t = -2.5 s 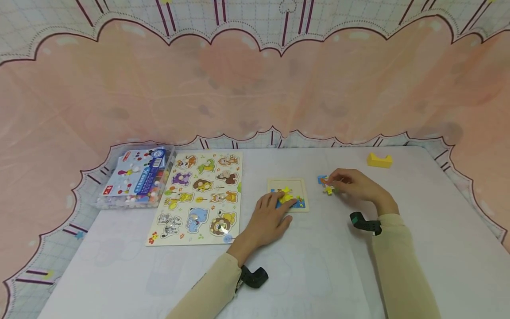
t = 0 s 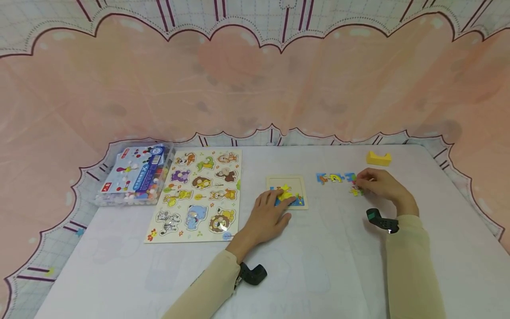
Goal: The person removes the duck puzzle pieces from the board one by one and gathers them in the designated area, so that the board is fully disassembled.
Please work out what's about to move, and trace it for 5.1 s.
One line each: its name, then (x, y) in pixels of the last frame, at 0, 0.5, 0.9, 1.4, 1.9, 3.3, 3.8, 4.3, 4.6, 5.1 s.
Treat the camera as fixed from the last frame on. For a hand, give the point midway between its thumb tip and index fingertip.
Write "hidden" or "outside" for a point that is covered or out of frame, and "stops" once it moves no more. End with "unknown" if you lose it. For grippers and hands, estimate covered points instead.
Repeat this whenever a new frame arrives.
yellow duck body jigsaw piece: (284, 192) (284, 192) (284, 192) (284, 192) (286, 192) (292, 188) (301, 189) (310, 187) (317, 186) (327, 187)
right hand: (349, 181) (323, 177) (298, 182) (286, 188) (287, 189) (291, 185) (299, 185) (308, 183) (314, 183) (324, 183)

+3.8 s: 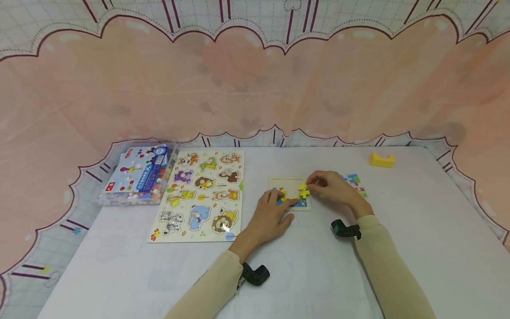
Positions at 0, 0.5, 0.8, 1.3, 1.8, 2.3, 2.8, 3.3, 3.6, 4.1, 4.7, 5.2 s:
yellow duck body jigsaw piece: (304, 191) (313, 188) (320, 187) (330, 188) (337, 189) (342, 192) stops
blue duck tail jigsaw piece: (280, 191) (280, 191) (280, 191) (280, 191) (280, 191) (280, 191) (280, 191) (280, 191) (280, 191) (280, 191) (282, 198) (284, 202)
left hand: (290, 207) (290, 207) (290, 207) (290, 207) (290, 207) (290, 207) (290, 206) (288, 202) (283, 196) (273, 188) unknown
right hand: (301, 186) (311, 184) (317, 184) (327, 184) (334, 185) (339, 187) (339, 188) (332, 181) (316, 180) (281, 188) (279, 190) (279, 191)

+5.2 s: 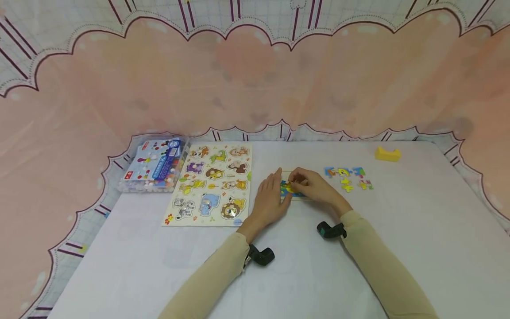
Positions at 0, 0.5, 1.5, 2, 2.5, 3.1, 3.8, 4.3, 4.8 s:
blue duck tail jigsaw piece: (287, 185) (292, 182) (310, 181) (318, 179) (324, 180) (330, 184) (332, 184) (331, 184) hidden
right hand: (285, 183) (290, 179) (308, 176) (316, 175) (322, 176) (327, 179) (328, 180) (321, 177) (303, 189)

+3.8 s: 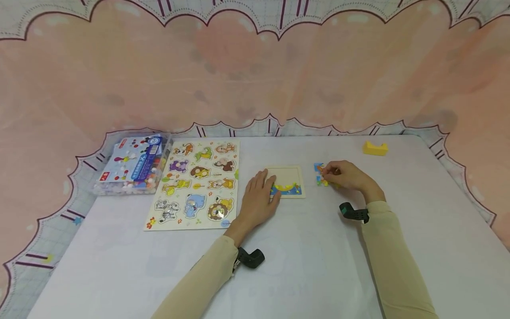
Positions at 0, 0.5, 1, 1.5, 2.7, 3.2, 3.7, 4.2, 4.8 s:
left hand: (272, 185) (284, 203) stops
right hand: (318, 176) (311, 173) (292, 187) (289, 189) (289, 188) (290, 189) (290, 189) (288, 188) (285, 188)

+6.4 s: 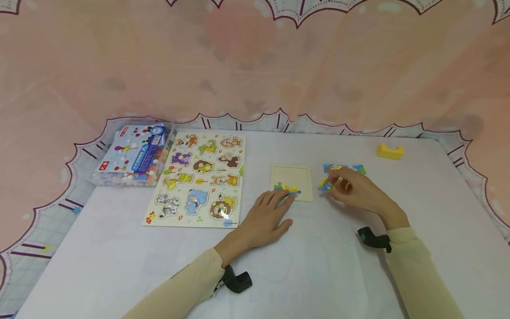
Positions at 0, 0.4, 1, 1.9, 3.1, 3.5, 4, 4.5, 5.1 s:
blue corner jigsaw piece: (326, 186) (334, 187) (346, 188) (369, 194) (373, 200) stops
right hand: (324, 189) (330, 190) (343, 191) (365, 196) (368, 197) (338, 194) (308, 194) (294, 193) (294, 194)

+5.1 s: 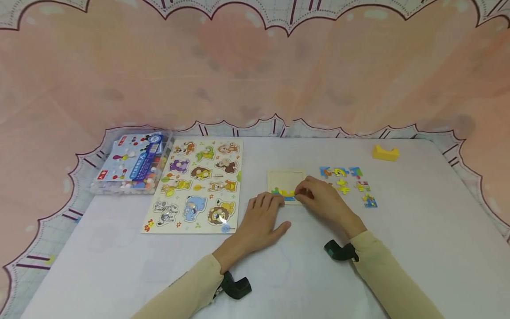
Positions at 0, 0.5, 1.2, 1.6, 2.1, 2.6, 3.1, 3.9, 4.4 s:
yellow and blue edge jigsaw piece: (288, 196) (288, 196) (288, 195) (290, 195) (297, 194) (306, 193) (314, 195) (331, 197) (342, 200)
right hand: (291, 197) (290, 194) (290, 194) (294, 193) (299, 193) (308, 190) (314, 190) (333, 192) (343, 196)

